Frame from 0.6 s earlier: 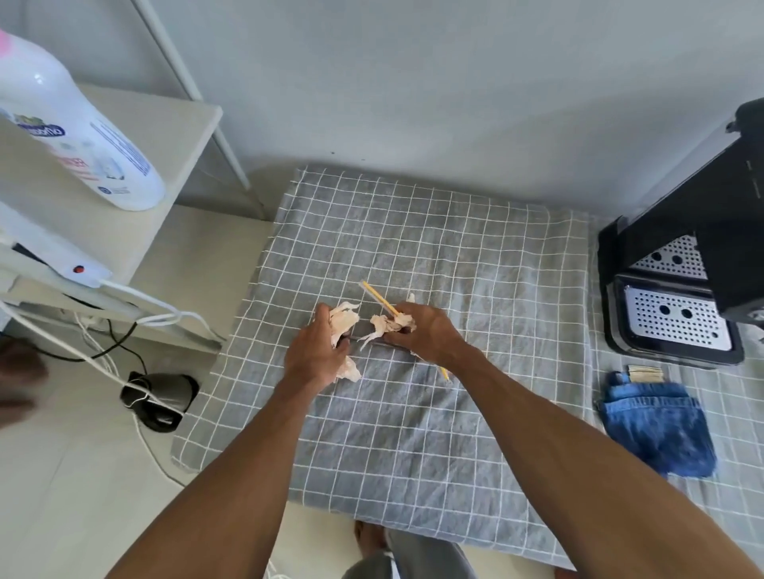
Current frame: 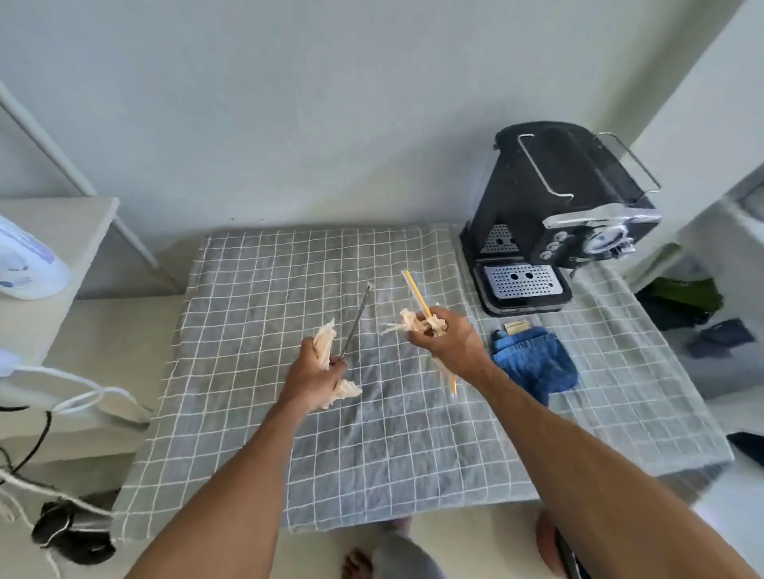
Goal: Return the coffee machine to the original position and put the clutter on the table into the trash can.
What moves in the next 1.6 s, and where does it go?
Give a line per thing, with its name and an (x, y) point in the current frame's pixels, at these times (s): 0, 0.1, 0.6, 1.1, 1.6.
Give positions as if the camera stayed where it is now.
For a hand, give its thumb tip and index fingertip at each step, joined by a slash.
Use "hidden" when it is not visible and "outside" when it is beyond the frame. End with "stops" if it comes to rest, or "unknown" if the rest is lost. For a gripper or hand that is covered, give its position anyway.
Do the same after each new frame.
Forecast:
crumpled tissue with gray straw: (334, 362) (371, 364) (587, 446) (693, 559) (666, 568)
crumpled tissue with wooden chopsticks: (425, 324) (457, 335) (694, 475) outside outside
left hand: (345, 361)/(326, 350) (382, 365)/(365, 350) (615, 454)/(596, 415) (726, 572)/(691, 529) (679, 573)/(658, 554)
right hand: (406, 335)/(417, 326) (436, 346)/(449, 337) (665, 470)/(675, 467) outside outside

